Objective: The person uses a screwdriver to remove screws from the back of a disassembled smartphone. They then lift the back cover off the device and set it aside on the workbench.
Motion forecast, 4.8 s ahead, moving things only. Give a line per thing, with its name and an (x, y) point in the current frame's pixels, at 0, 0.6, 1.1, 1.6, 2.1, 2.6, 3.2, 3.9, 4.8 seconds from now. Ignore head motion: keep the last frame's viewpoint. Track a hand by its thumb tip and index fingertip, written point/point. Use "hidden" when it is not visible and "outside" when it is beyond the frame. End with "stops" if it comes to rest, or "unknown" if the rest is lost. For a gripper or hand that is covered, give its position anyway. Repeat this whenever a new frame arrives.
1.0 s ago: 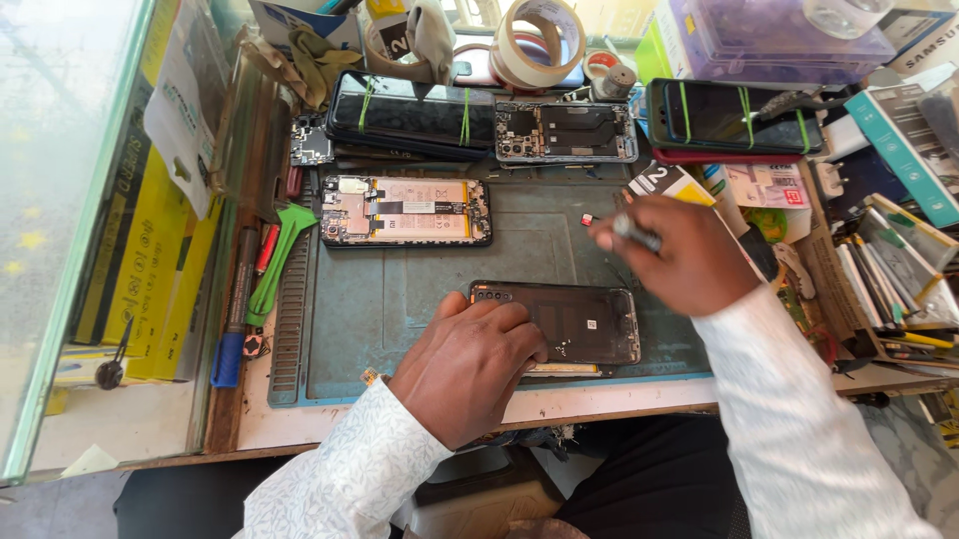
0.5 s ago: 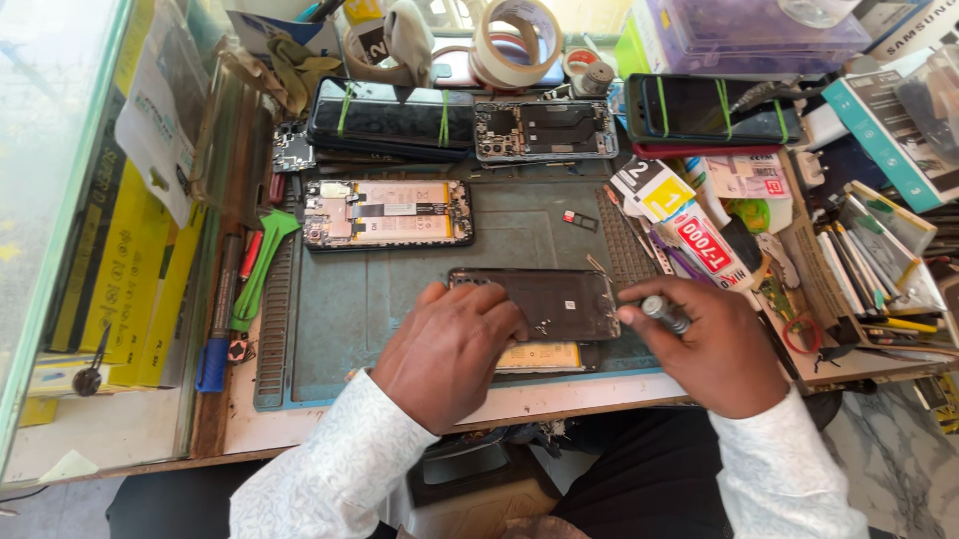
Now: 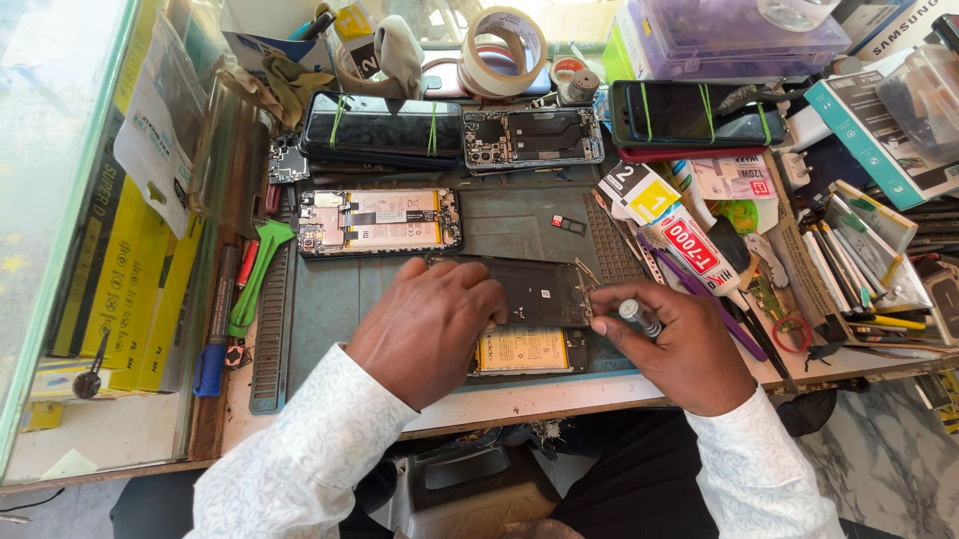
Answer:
black phone back cover: (509, 292) (525, 258) (548, 244) (566, 263) (554, 228) (549, 222) (539, 225) (559, 263) (467, 296)
grey metal precision screwdriver: (638, 317) (674, 327) (644, 336) (633, 304) (635, 282) (651, 268) (653, 264) (657, 310) (598, 299)
left hand: (464, 330)/(489, 323) (477, 272)/(483, 277) (516, 240)/(498, 242) (553, 228)/(519, 234) (489, 208)/(468, 219) (497, 160)/(486, 173) (531, 151)/(528, 161) (500, 262)/(522, 260) (425, 345)/(445, 332)
right hand: (599, 325)/(598, 301) (631, 321)/(631, 306) (611, 328)/(617, 313) (599, 305)/(598, 281) (598, 282)/(603, 269) (613, 274)/(608, 279) (614, 268)/(611, 275) (617, 307)/(616, 292) (595, 311)/(582, 293)

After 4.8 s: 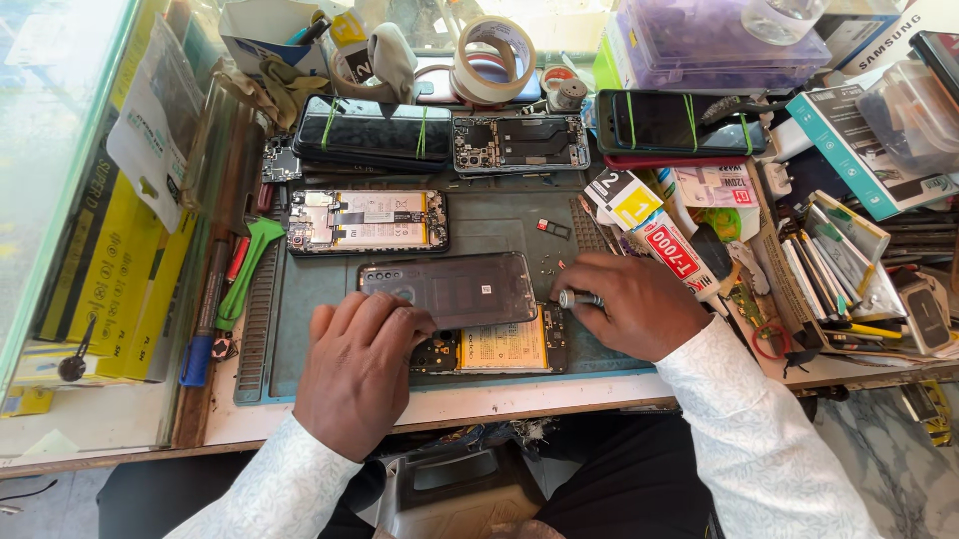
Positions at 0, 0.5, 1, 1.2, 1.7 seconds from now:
black phone back cover: (448, 292) (459, 303) (467, 315) stops
grey metal precision screwdriver: (580, 299) (575, 270) (574, 261) (579, 260) (600, 256)
left hand: (407, 339)/(426, 327) (414, 348)/(435, 334) (419, 360)/(443, 346) stops
right hand: (576, 312)/(564, 294) (577, 277)/(570, 255) (576, 273)/(561, 250) (577, 269)/(560, 247) (583, 262)/(588, 243)

